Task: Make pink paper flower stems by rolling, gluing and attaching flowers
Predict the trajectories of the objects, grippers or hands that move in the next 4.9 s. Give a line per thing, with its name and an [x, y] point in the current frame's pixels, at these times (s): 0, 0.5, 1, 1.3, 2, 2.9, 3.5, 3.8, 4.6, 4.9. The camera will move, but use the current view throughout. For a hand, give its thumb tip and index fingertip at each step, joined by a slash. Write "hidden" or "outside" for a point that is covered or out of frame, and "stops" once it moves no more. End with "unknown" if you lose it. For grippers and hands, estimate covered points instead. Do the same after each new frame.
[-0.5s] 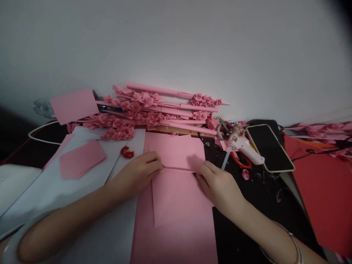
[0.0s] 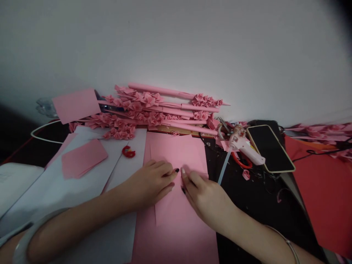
folded pink paper strip: [180, 172] [182, 173] [183, 175] [183, 176] [181, 177] [179, 179] [167, 171] [163, 167] [168, 170] [170, 159]
left hand: [173, 182]/[175, 180] [167, 171]/[169, 174] [165, 170]/[166, 176] [163, 176]/[172, 180] [163, 182]/[171, 187] [162, 177]/[163, 178] [160, 181]/[152, 190] [161, 178]/[151, 189] [169, 183]/[154, 194] [168, 174]/[156, 183]
right hand: [189, 185]/[182, 171] [202, 174]/[198, 176] [202, 176]/[199, 178] [202, 179]/[199, 186] [193, 188]/[188, 182] [199, 189]/[193, 182] [251, 155]/[251, 137] [246, 156]/[250, 143] [238, 155]/[236, 153] [233, 159]/[229, 158]

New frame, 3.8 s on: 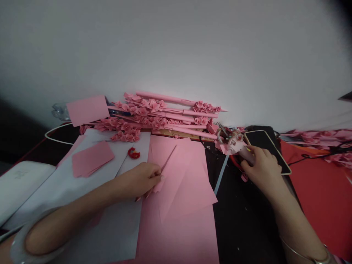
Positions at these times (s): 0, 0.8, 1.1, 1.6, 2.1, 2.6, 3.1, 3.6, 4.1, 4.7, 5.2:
folded pink paper strip: [166, 167] [171, 169] [173, 159] [171, 154] [174, 159] [182, 165] [175, 152] [184, 166] [180, 160] [176, 152] [179, 162]
hot glue gun: [238, 145] [242, 150] [236, 152] [221, 160] [214, 181] [213, 189] [236, 170] [225, 164] [231, 159] [266, 142] [215, 171]
left hand: [164, 178]/[155, 187] [172, 182]/[158, 191] [171, 173]/[160, 182] [170, 165]/[159, 174] [172, 170]/[178, 172] [177, 177]/[179, 182] [172, 166]/[167, 175] [181, 181]/[168, 190] [175, 173]/[173, 182] [175, 166]/[174, 172] [177, 173]/[166, 181]
right hand: [243, 159]/[247, 147] [236, 157]/[234, 155] [231, 160]/[228, 160] [223, 168]/[227, 177] [219, 192]/[210, 182] [219, 201]/[211, 187] [228, 184]/[224, 178] [223, 178]/[210, 168] [224, 169]/[219, 162] [251, 147]/[249, 146] [210, 184]/[215, 189]

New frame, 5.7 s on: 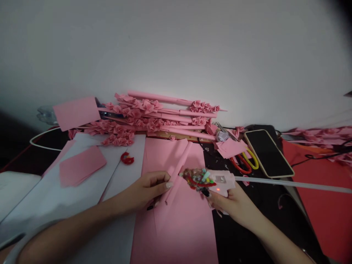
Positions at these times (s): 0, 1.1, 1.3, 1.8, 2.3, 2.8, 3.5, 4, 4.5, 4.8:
folded pink paper strip: [177, 172] [176, 177] [177, 177] [178, 179] [177, 180] [176, 179] [176, 172] [176, 172] [174, 170] [174, 169]
hot glue gun: [209, 180] [216, 171] [217, 170] [221, 166] [223, 164] [222, 165] [210, 178] [207, 181] [204, 185] [202, 189]
left hand: [175, 183]/[163, 192] [174, 186]/[161, 193] [174, 187]/[161, 193] [174, 189]/[160, 195] [173, 189]/[159, 195] [173, 185]/[161, 192] [174, 178]/[171, 178] [175, 178]/[169, 181] [174, 178]/[168, 180] [173, 177]/[168, 179]
right hand: [206, 190]/[206, 194] [210, 180]/[214, 195] [211, 178]/[213, 193] [214, 174]/[214, 192] [215, 171]/[215, 190] [213, 174]/[215, 183] [205, 188]/[205, 196] [203, 191]/[201, 194] [202, 197]/[198, 199] [200, 200]/[199, 204]

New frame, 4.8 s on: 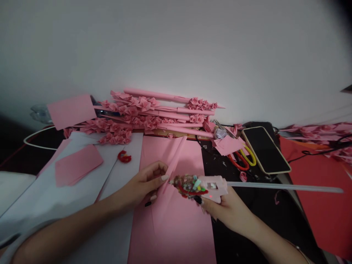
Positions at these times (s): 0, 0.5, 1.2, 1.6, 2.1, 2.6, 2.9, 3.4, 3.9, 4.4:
folded pink paper strip: [172, 167] [172, 167] [172, 167] [172, 167] [173, 170] [174, 174] [173, 175] [173, 177] [171, 176] [170, 177]
hot glue gun: [200, 186] [199, 190] [199, 189] [205, 181] [204, 180] [209, 174] [213, 170] [220, 163] stops
left hand: [170, 175]/[165, 177] [171, 174]/[165, 176] [170, 174]/[165, 177] [171, 176]/[165, 178] [172, 180]/[165, 181] [171, 183]/[165, 184] [170, 185]/[164, 185] [166, 186]/[164, 185] [164, 184]/[162, 186] [163, 184]/[161, 187]
right hand: [197, 198]/[196, 202] [197, 200]/[199, 206] [197, 201]/[197, 205] [200, 191]/[190, 181] [201, 189]/[193, 183] [202, 184]/[202, 187] [205, 180]/[209, 192] [211, 172]/[211, 186] stops

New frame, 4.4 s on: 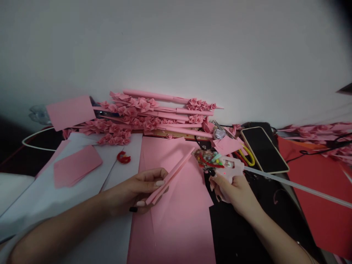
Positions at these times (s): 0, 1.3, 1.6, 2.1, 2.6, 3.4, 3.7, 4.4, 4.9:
hot glue gun: [219, 162] [218, 165] [214, 169] [211, 175] [223, 160] [218, 164] [216, 167] [210, 177] [210, 178]
right hand: [211, 172]/[212, 185] [211, 174]/[213, 189] [209, 178]/[213, 192] [206, 185]/[213, 200] [214, 170]/[214, 186] [211, 175]/[211, 190] [209, 177]/[210, 191] [204, 188]/[205, 191] [204, 189]/[210, 199]

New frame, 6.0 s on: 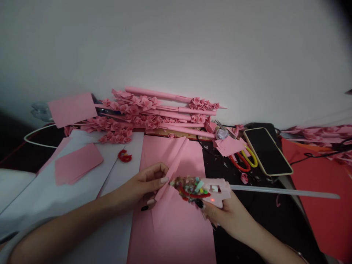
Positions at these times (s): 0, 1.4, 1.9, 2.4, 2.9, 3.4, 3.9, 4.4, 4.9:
folded pink paper strip: [171, 169] [171, 168] [169, 167] [168, 167] [167, 179] [161, 188] [162, 171] [163, 169] [166, 169]
hot glue gun: [202, 189] [202, 190] [224, 180] [229, 150] [237, 147] [238, 152] stops
left hand: [171, 178]/[164, 178] [170, 177]/[164, 178] [170, 175]/[161, 176] [169, 176]/[161, 175] [161, 187]/[157, 186] [149, 192]/[148, 197] [145, 172]/[147, 177] [149, 168]/[151, 170] [150, 168]/[151, 172]
right hand: [196, 202]/[188, 195] [198, 205]/[189, 203] [212, 186]/[210, 186] [229, 164]/[234, 147] [240, 158]/[248, 143] [182, 183]/[178, 179] [181, 165]/[177, 170] [183, 162]/[180, 165] [189, 163]/[183, 165]

